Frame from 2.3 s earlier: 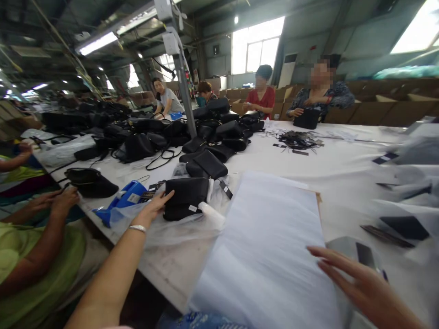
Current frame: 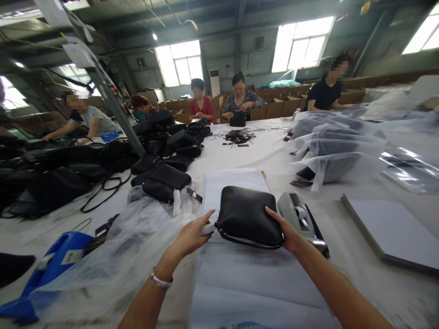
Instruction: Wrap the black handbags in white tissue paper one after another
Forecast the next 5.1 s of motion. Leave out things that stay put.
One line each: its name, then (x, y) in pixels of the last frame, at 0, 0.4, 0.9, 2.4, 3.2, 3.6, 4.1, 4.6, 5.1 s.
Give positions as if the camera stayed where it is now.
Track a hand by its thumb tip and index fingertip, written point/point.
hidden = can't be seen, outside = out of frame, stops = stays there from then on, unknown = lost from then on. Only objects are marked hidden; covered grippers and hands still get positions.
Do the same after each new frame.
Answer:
small tray with yellow sponge: (337, 283) (337, 283) (337, 283) (337, 283) (337, 283) (337, 283) (337, 283) (337, 283) (328, 277)
left hand: (209, 236)/(215, 210) (201, 242)/(211, 222) (227, 256)/(226, 251) (237, 227)/(238, 211) (234, 228)/(236, 212) (234, 228)/(236, 212) (238, 227)/(238, 210) unknown
right hand: (264, 210)/(258, 214) (257, 210)/(254, 207) (274, 238)/(275, 229) (258, 195)/(257, 197) (249, 177)/(248, 178) (252, 178)/(251, 179) (280, 190)/(276, 185) (330, 301)/(324, 273) (335, 294)/(322, 285)

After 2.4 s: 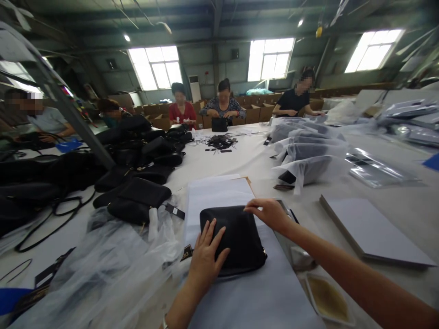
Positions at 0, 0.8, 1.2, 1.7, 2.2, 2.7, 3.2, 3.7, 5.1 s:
small tray with yellow sponge: (329, 299) (329, 299) (329, 299) (329, 299) (329, 299) (321, 290) (327, 291) (328, 290) (329, 285)
right hand: (245, 207)/(244, 208) (234, 184)/(233, 185) (237, 185)/(236, 186) (266, 199)/(262, 193) (325, 315)/(316, 284) (329, 307)/(316, 298) (330, 308)/(319, 292) (343, 297)/(329, 284) (328, 280)/(327, 284)

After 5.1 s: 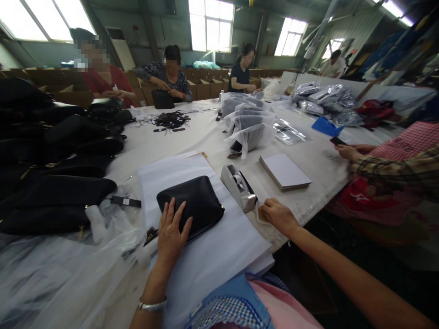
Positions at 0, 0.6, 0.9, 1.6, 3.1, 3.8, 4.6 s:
white tissue paper sheet: (197, 228) (197, 228) (197, 228) (197, 228) (193, 201) (183, 173) (178, 192)
left hand: (190, 218)/(185, 202) (190, 218)/(185, 202) (190, 218)/(185, 202) (188, 218)/(184, 202) (185, 218)/(183, 202) (163, 167)/(166, 152) (167, 213)/(183, 203)
right hand: (264, 211)/(264, 213) (266, 209)/(259, 208) (264, 222)/(261, 210) (257, 197)/(255, 190) (196, 159)/(195, 160) (206, 172)/(205, 172) (203, 193)/(199, 192)

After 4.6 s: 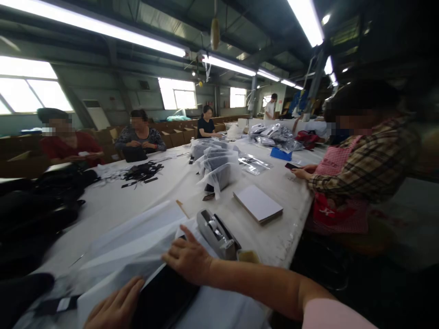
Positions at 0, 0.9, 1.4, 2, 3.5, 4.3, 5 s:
white tissue paper sheet: (147, 260) (156, 268) (158, 276) (171, 316) (164, 284) (161, 283) (159, 281)
left hand: (126, 304)/(150, 279) (120, 328)/(136, 305) (164, 294)/(163, 270) (166, 315)/(164, 286) (155, 314)/(155, 301) (144, 285)/(147, 276) (165, 289)/(171, 272)
right hand: (173, 258)/(169, 258) (184, 262)/(163, 262) (190, 279)/(173, 284) outside (176, 268)/(178, 269) (175, 259)/(174, 256) (173, 252)/(175, 249)

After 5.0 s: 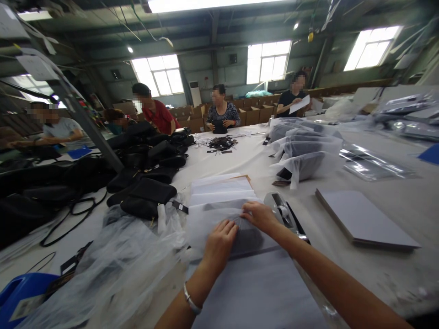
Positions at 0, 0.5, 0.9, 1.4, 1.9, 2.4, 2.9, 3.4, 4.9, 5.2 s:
right hand: (242, 214)/(243, 212) (301, 224)/(301, 223) (297, 227)/(296, 229) (305, 251)/(303, 252) (301, 237)/(292, 236) (238, 210)/(242, 209) (253, 193)/(256, 191) (295, 228)/(292, 231) (310, 243)/(307, 245) (307, 245)/(308, 250)

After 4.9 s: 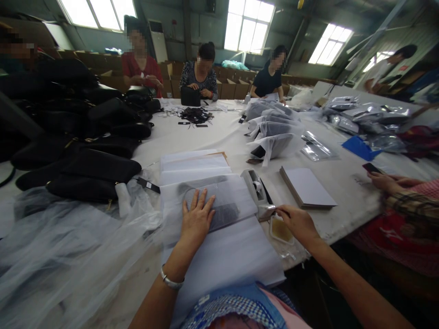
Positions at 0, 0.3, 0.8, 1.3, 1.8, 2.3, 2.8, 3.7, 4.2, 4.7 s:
black leather handbag: (209, 205) (209, 205) (209, 205) (209, 205) (209, 205) (209, 205) (209, 205) (209, 166) (296, 145) (282, 148)
white tissue paper sheet: (209, 207) (209, 206) (209, 206) (208, 206) (210, 204) (211, 204) (211, 204) (208, 165) (293, 144) (281, 146)
right hand: (278, 211)/(275, 213) (277, 213)/(276, 217) (282, 220)/(280, 223) (246, 207)/(242, 208) (194, 194)/(197, 192) (201, 175)/(204, 171) (219, 229)/(209, 207) (220, 160)/(217, 152) (311, 141)/(306, 133) (296, 141)/(293, 139)

